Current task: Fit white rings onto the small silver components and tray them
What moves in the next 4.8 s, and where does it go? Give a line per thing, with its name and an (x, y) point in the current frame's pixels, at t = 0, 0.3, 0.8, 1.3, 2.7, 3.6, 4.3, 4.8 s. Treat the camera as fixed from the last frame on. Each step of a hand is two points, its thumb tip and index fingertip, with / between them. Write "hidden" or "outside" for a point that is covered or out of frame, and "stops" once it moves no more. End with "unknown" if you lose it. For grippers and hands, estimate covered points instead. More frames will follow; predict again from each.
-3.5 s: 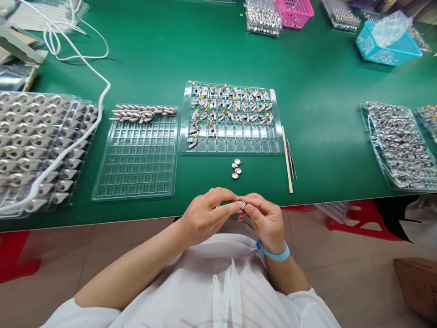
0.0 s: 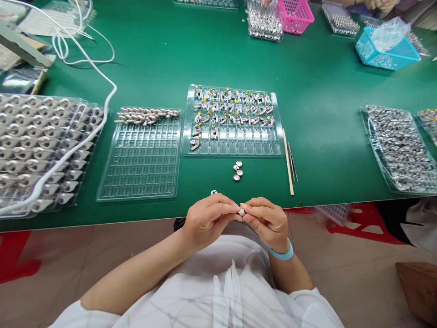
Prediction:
small silver component: (241, 212) (241, 209) (240, 206) (241, 208) (241, 203) (242, 204) stops
left hand: (237, 212)/(241, 213) (233, 210)/(245, 206) (235, 210)/(244, 205) (232, 212)/(246, 205) (233, 209)/(247, 201) (238, 206)/(240, 203) (237, 208)/(244, 207) (238, 207)/(242, 210)
right hand: (245, 218)/(243, 208) (244, 216)/(240, 209) (244, 211)/(238, 202) (242, 212)/(236, 205) (245, 210)/(238, 197) (247, 211)/(242, 196) (249, 213)/(243, 198) (248, 212)/(240, 200)

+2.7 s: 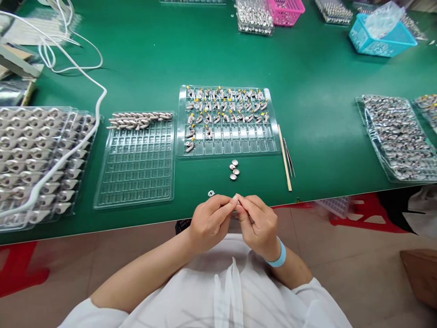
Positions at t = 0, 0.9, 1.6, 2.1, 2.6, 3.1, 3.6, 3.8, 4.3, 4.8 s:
small silver component: (238, 202) (239, 203) (239, 205) (240, 206) (239, 209) (238, 208) (237, 208) (235, 208) (238, 213) (239, 216)
left hand: (230, 209)/(243, 200) (235, 205)/(237, 203) (233, 207)/(241, 206) (235, 207)/(239, 209) (233, 210)/(238, 213) (232, 209)/(237, 213) (233, 210)/(236, 214) (233, 209)/(235, 214) (241, 216)/(239, 218) (241, 220)/(238, 224)
right hand: (242, 209)/(234, 196) (244, 210)/(237, 196) (246, 212)/(238, 197) (245, 211)/(236, 200) (244, 214)/(236, 201) (243, 213)/(236, 200) (242, 214)/(234, 201) (241, 216)/(234, 199) (244, 218)/(235, 204) (246, 223)/(238, 208)

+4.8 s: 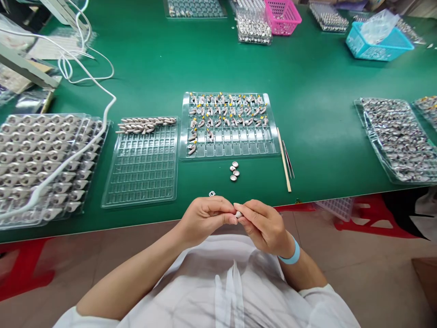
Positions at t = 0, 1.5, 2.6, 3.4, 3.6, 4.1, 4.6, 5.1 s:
left hand: (240, 218)/(237, 223) (235, 214)/(234, 222) (232, 212)/(243, 211) (228, 214)/(241, 209) (228, 214)/(239, 208) (228, 215)/(240, 208) (228, 217)/(238, 209) (230, 218)/(238, 210)
right hand: (244, 221)/(236, 206) (241, 221)/(234, 204) (245, 213)/(240, 203) (245, 212)/(237, 203) (245, 211)/(237, 202) (244, 212)/(237, 202) (243, 214)/(238, 204) (242, 216)/(237, 204)

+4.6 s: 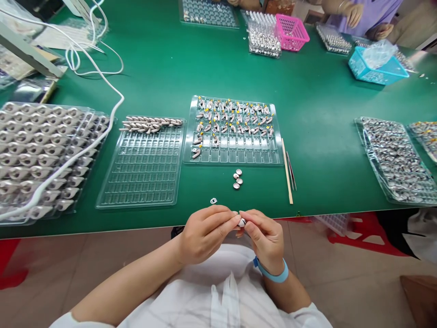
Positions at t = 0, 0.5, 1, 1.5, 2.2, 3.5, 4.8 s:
left hand: (231, 228)/(244, 221) (233, 229)/(243, 222) (231, 223)/(242, 220) (241, 225)/(241, 217) (244, 230)/(245, 225) (231, 224)/(243, 219) (229, 227)/(243, 223)
right hand: (246, 226)/(243, 215) (245, 227)/(242, 215) (245, 227)/(243, 215) (246, 227)/(243, 216) (248, 229)/(247, 219) (243, 223)/(235, 211) (241, 229)/(238, 215)

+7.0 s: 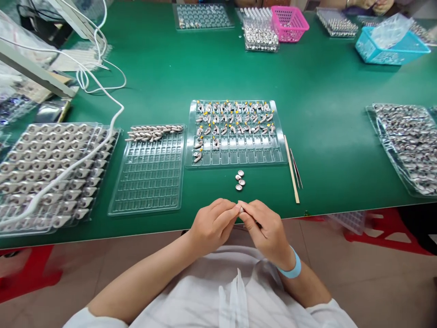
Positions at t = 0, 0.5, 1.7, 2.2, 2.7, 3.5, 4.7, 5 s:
small silver component: (241, 209) (244, 213) (243, 223) (243, 226) (247, 229) (248, 235) (152, 145) (157, 139)
left hand: (236, 215)/(244, 212) (238, 219)/(248, 214) (247, 227)/(249, 224) (246, 228)/(248, 226) (250, 229)/(253, 229) (251, 241)/(258, 224) (161, 152)/(161, 147) (164, 140)/(156, 137)
right hand: (246, 216)/(236, 205) (248, 219)/(242, 205) (250, 231)/(242, 213) (250, 236)/(242, 218) (253, 237)/(244, 221) (254, 242)/(243, 231) (252, 219)/(241, 200) (255, 211)/(246, 198)

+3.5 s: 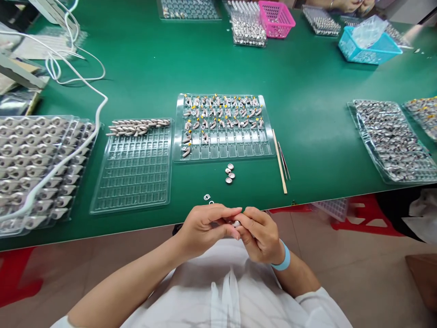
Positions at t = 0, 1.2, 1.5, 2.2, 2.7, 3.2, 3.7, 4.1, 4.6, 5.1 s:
small silver component: (236, 224) (134, 139) (141, 134) (144, 130) (144, 130) hidden hidden hidden hidden hidden
small silver component with yellow tab: (205, 138) (205, 138) (205, 138) (205, 138) (205, 138) (205, 138) (203, 133) (242, 193) (241, 204) (237, 206)
left hand: (240, 229)/(246, 213) (145, 145)/(145, 141) (149, 134)/(140, 131) (148, 131)/(145, 130) (150, 131)/(145, 136) (197, 155)/(200, 149) (206, 135)/(204, 140) (235, 201)/(237, 205) (241, 208)/(243, 202) (233, 208)/(236, 207)
right hand: (242, 230)/(232, 220) (240, 209)/(230, 191) (243, 202)/(234, 188) (243, 203)/(235, 191) (242, 204)/(233, 193) (245, 192)/(236, 182) (239, 199)/(229, 192) (245, 198)/(238, 185) (245, 209)/(241, 206) (241, 212)/(240, 212)

